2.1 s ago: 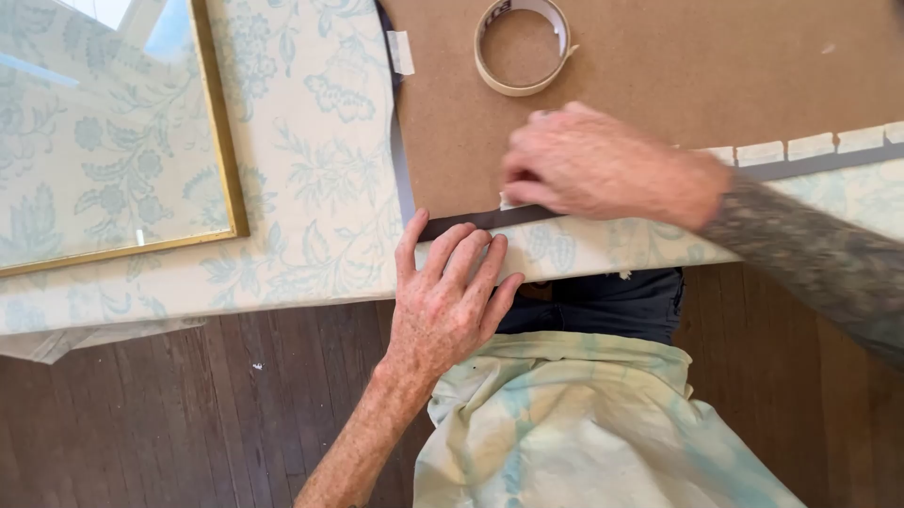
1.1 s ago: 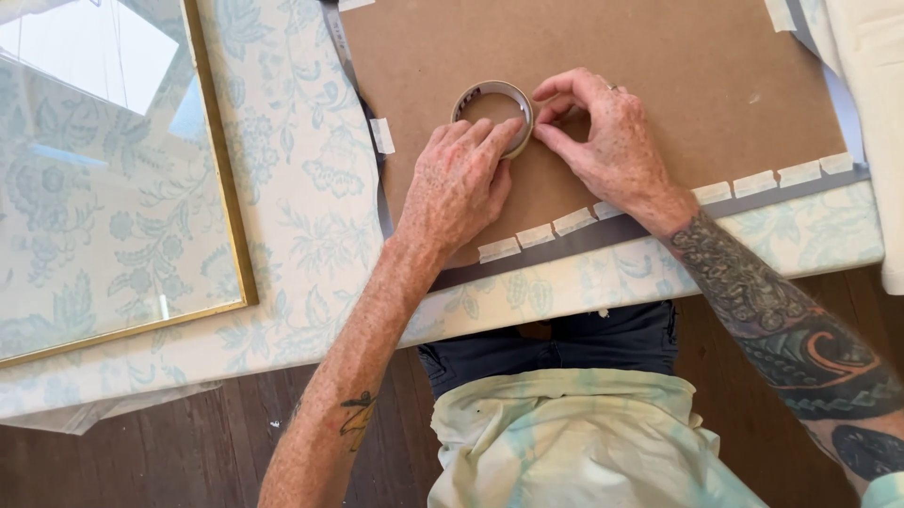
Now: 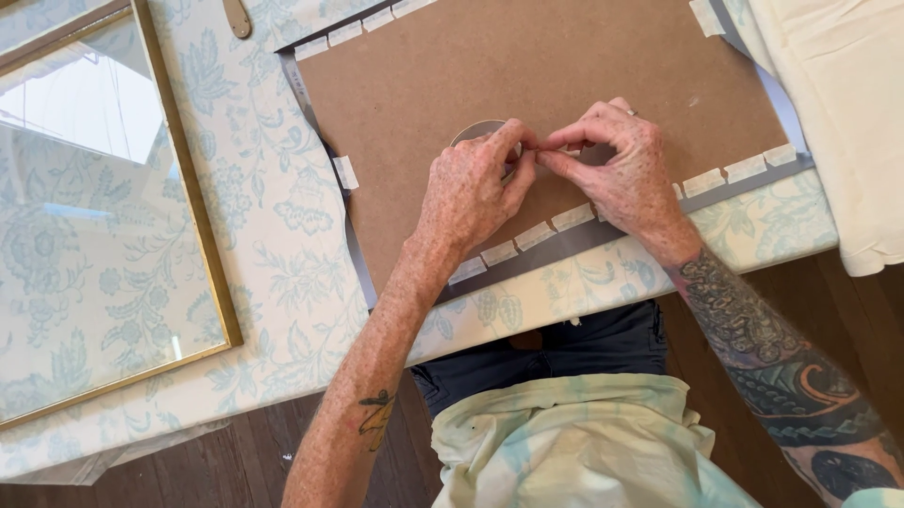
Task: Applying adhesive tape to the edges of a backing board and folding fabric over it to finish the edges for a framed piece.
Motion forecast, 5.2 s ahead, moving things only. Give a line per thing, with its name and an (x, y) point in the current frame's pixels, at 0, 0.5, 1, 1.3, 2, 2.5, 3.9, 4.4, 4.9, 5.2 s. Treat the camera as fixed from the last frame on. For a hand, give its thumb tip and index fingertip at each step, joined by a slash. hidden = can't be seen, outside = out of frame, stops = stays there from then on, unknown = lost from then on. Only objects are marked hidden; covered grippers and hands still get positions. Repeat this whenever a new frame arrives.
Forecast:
roll of masking tape: (484, 144) (477, 122) (480, 113) (442, 182) stops
strip of masking tape: (540, 151) (533, 158) (494, 276) (455, 279) (431, 288) stops
left hand: (535, 161)/(533, 152) (500, 105)/(503, 115) (514, 107)/(547, 58) (453, 179)/(449, 157) (423, 287)/(430, 289) (422, 283)/(419, 290) (444, 287)/(422, 289) (414, 297)/(423, 290) (424, 292)/(425, 294) (431, 296)/(428, 288)
right hand: (535, 156)/(543, 144) (529, 161)/(544, 147) (507, 280)/(474, 236) (468, 281)/(467, 274) (432, 281)/(443, 276) (434, 291)/(436, 270) (435, 292)/(435, 268) (447, 287)/(436, 270) (450, 299)/(445, 281) (445, 291)/(454, 284)

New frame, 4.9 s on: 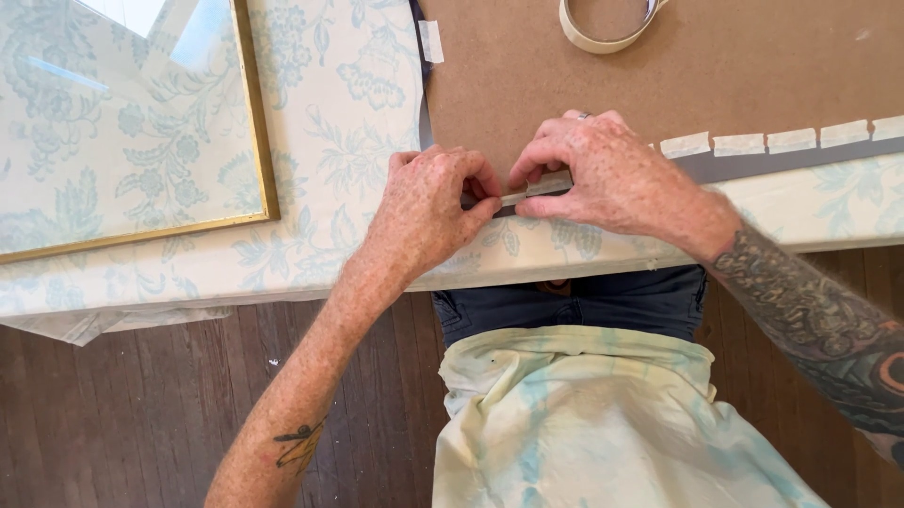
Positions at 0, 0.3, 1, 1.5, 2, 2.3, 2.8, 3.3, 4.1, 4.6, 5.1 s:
left hand: (491, 201)/(491, 203) (497, 208)/(495, 198) (496, 205)/(487, 189) (484, 200)/(490, 180) (480, 198)/(486, 183) (480, 198)/(488, 185) (478, 194)/(485, 187) (475, 193)/(488, 185) (476, 195)/(482, 168) (488, 211)/(461, 172) (483, 211)/(456, 175)
right hand: (520, 214)/(516, 194) (515, 204)/(526, 198) (514, 207)/(524, 198) (506, 196)/(535, 178) (510, 194)/(525, 191) (509, 183)/(551, 190) (513, 194)/(524, 191) (511, 197)/(525, 189) (513, 203)/(521, 185) (513, 209)/(526, 170) (521, 204)/(535, 158)

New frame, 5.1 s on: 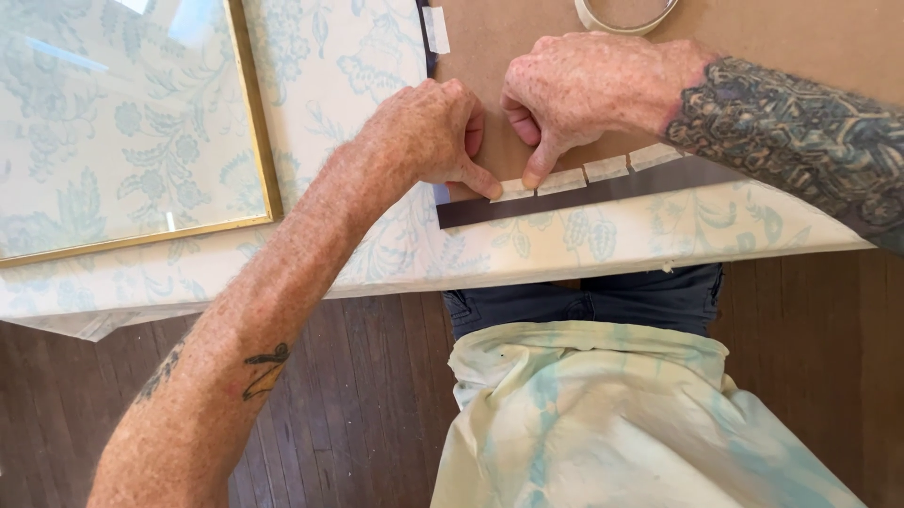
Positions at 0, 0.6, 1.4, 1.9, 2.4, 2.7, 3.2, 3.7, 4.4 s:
roll of masking tape: (624, 10) (624, 10) (624, 10) (624, 10) (624, 10) (624, 10) outside (569, 72) hidden
strip of masking tape: hidden hidden hidden hidden hidden hidden hidden (625, 85) (667, 75)
left hand: (492, 202)/(463, 164) (529, 248)/(506, 190) (526, 252)/(500, 199) (500, 254)/(475, 227) (486, 246)/(461, 229) (484, 218)/(455, 203) (639, 31)/outside (588, 120)/(607, 62) (656, 82)/(637, 91)
right hand: (533, 195)/(547, 145) (543, 186)/(557, 191) (521, 180)/(548, 174) (472, 193)/(494, 194) (520, 142)/(521, 139) (734, 11)/outside outside (645, 88)/(652, 65) (665, 94)/(671, 74)

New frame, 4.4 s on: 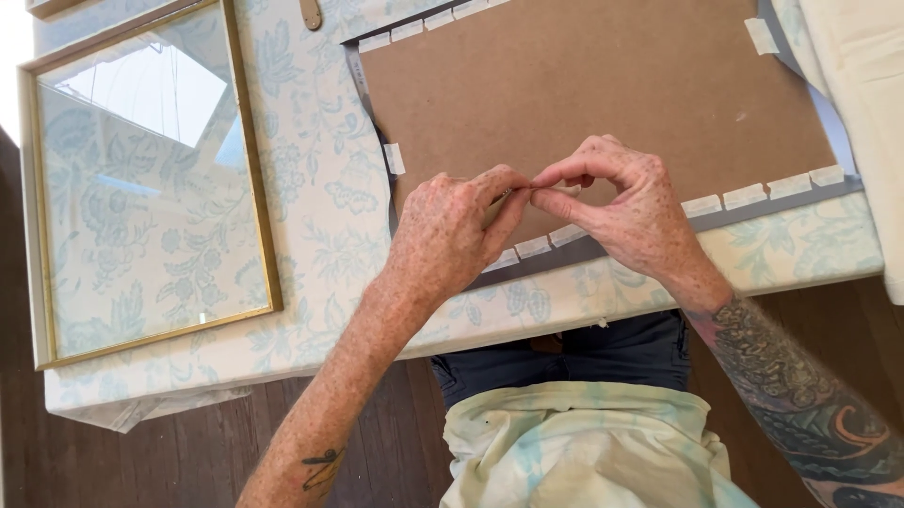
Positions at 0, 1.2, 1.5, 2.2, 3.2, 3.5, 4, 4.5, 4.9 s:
strip of masking tape: (533, 188) (589, 197) (469, 249) (441, 277) (422, 281) (441, 274) (505, 254) (529, 285) (543, 278)
left hand: (524, 194)/(519, 198) (551, 145)/(565, 119) (471, 260)/(453, 232) (423, 305)/(416, 285) (405, 301)/(410, 282) (446, 310)/(418, 268) (495, 263)/(491, 265) (517, 299)/(519, 268) (532, 277)/(532, 277)
right hand: (533, 200)/(534, 187) (602, 189)/(591, 155) (486, 244)/(477, 226) (446, 276)/(449, 268) (430, 279)/(430, 267) (449, 270)/(451, 266) (536, 266)/(515, 240) (545, 277)/(549, 276) (556, 287)/(549, 266)

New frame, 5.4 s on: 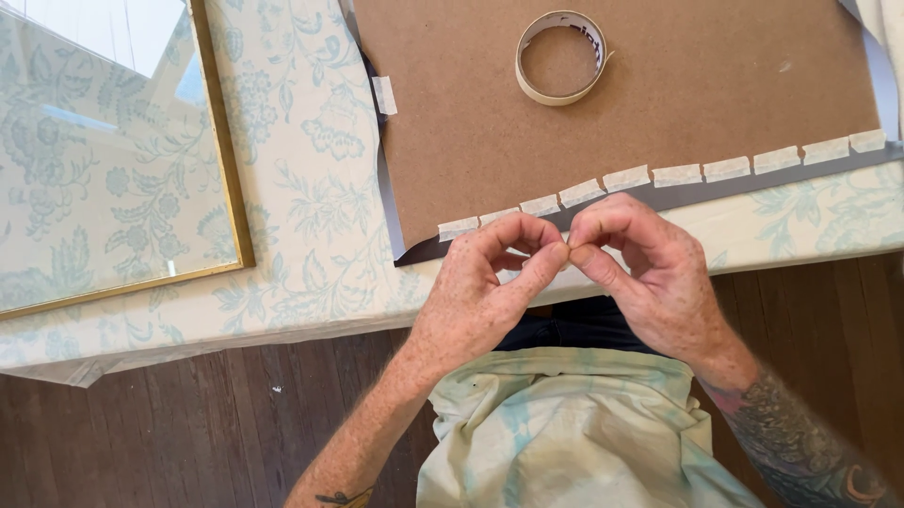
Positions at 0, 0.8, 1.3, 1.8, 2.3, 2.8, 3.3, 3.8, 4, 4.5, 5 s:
strip of masking tape: (566, 240) (535, 254) (540, 262) (540, 265) (547, 266) (553, 252) (542, 264) (499, 287) (480, 284) (412, 243) (431, 231)
left hand: (563, 249)/(565, 259) (535, 221)/(546, 249) (539, 242)/(543, 255) (542, 246)/(545, 255) (551, 243)/(553, 255) (552, 248)/(555, 250) (541, 277)/(533, 254) (496, 310)/(466, 293) (420, 308)/(399, 276) (397, 239)/(388, 210) (401, 262)/(398, 243)
right hand: (576, 248)/(579, 247) (622, 300)/(653, 276) (668, 314)/(693, 313) (658, 294)/(667, 292) (697, 296)/(727, 266) (803, 368)/(793, 295) (567, 281)/(559, 263) (518, 290)/(516, 291) (492, 295)/(488, 285) (413, 244)/(422, 240) (437, 224)/(441, 227)

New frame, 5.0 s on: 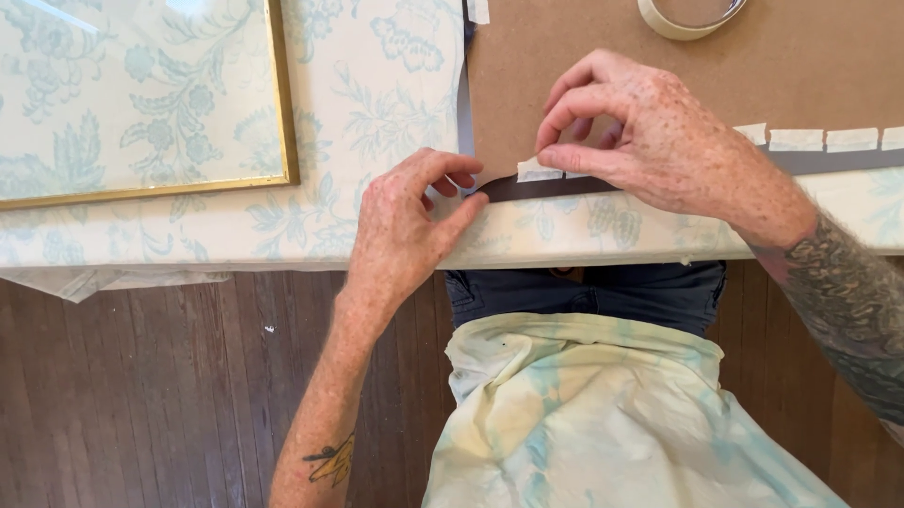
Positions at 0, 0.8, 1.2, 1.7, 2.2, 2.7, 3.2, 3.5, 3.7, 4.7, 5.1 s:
strip of masking tape: (531, 164) (504, 170) (497, 176) (497, 178) (494, 177) (492, 177) (489, 177) (488, 177) (487, 178) (491, 174) (498, 174)
left hand: (481, 198)/(481, 175) (460, 184)/(471, 154) (461, 180)/(472, 150) (459, 182)/(472, 149) (460, 180)/(470, 146) (459, 182)/(471, 145) (460, 182)/(470, 145) (459, 183)/(471, 143) (459, 183)/(471, 144) (460, 181)/(472, 144) (463, 182)/(476, 149)
right hand: (542, 157)/(543, 161) (508, 166)/(515, 161) (504, 172)/(515, 158) (502, 175)/(513, 158) (504, 173)/(513, 156) (507, 172)/(512, 156) (507, 174)/(509, 153) (495, 181)/(505, 155) (488, 181)/(506, 156) (496, 180)/(508, 149) (510, 180)/(511, 154)

